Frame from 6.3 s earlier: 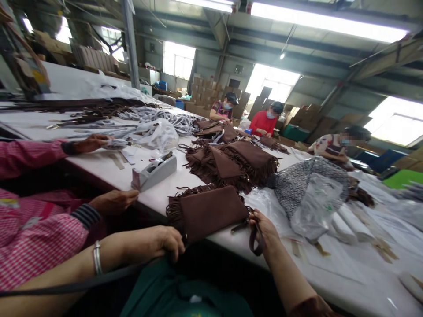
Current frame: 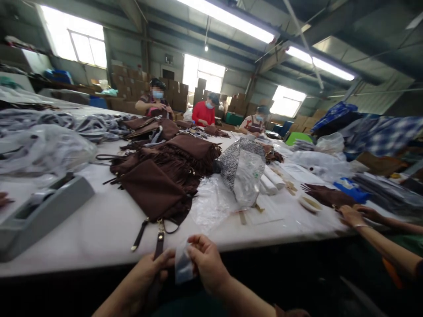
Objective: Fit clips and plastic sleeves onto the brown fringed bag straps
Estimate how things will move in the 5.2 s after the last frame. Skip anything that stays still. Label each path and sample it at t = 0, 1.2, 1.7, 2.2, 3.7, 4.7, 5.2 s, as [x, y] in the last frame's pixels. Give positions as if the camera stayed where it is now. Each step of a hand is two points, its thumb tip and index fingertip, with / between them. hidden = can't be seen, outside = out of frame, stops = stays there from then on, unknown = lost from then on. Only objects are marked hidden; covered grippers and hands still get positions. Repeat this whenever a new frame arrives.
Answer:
brown wrist strap with gold clip: [159, 254] hidden hidden [155, 260] [154, 270] [152, 271] [155, 269]
clear plastic sleeve: [184, 263] [176, 273] [174, 271] [172, 269] [163, 306] [161, 302] [160, 300]
right hand: [187, 248]/[189, 242] [177, 265]/[178, 273] [262, 206]/[262, 203] [260, 205]/[261, 204] [167, 302]/[167, 305] [162, 305]/[163, 306] [161, 297]/[162, 295]

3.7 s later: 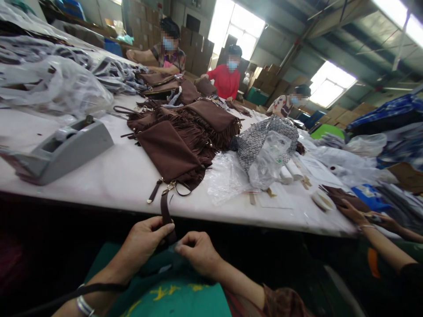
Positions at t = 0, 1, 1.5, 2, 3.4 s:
clear plastic sleeve: [173, 251] [172, 248] [172, 246] [174, 242] [178, 242]
left hand: [176, 224]/[174, 227] [173, 225]/[172, 227] [178, 229]/[176, 233] [175, 232]/[174, 238] [172, 207]/[170, 211]
right hand: [177, 249]/[177, 251] [173, 250]/[173, 251] [173, 244]/[173, 243] [173, 232]/[174, 234] [172, 243]/[173, 236]

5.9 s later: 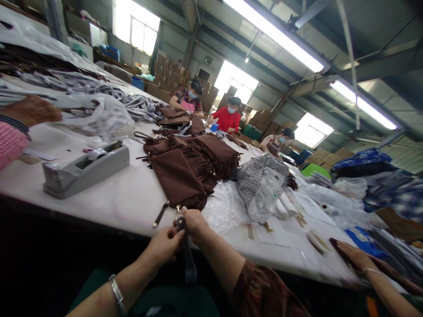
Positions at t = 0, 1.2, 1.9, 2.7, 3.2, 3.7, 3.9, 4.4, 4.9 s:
brown wrist strap with gold clip: [188, 251] [162, 250] [164, 246] [172, 251] [187, 247] [183, 249] [161, 250] [148, 239] [154, 245]
clear plastic sleeve: [188, 257] [162, 250] [164, 246] [172, 250] [187, 247] [182, 246] [162, 247] [151, 235] [156, 242]
left hand: [187, 228]/[180, 237] [170, 231]/[168, 240] [176, 219]/[175, 227] [180, 223]/[177, 229] [188, 228]/[183, 236] [185, 227]/[183, 234] [174, 226]/[174, 229] [163, 219]/[164, 220] [171, 221]/[170, 227]
right hand: [183, 205]/[176, 218] [174, 210]/[178, 212] [179, 211]/[180, 214] [181, 207]/[180, 208] [183, 205]/[181, 206] [182, 206]/[180, 207] [182, 205]/[180, 206] [183, 211]/[180, 207] [186, 208]/[183, 207]

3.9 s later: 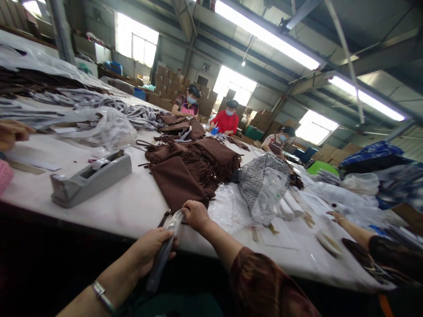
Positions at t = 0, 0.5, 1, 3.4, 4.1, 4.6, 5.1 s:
brown wrist strap with gold clip: [163, 256] [150, 245] [156, 251] hidden hidden [166, 240] [173, 234]
clear plastic sleeve: [164, 254] [153, 242] [158, 248] hidden hidden [172, 231] [176, 226]
left hand: [175, 231]/[175, 234] [164, 225]/[165, 226] [172, 227]/[171, 233] unknown

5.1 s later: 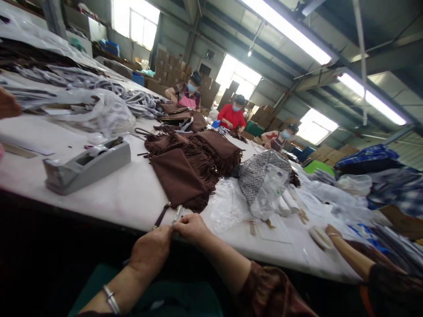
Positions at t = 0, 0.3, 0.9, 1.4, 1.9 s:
brown wrist strap with gold clip: [173, 225] [172, 225] [170, 230] [162, 250] [159, 258]
clear plastic sleeve: [176, 217] [175, 219] [173, 224] [164, 244] [160, 256]
left hand: [162, 236]/[168, 235] [162, 233]/[166, 236] [168, 228]/[169, 237] [173, 229]/[173, 230] [172, 232]/[170, 238]

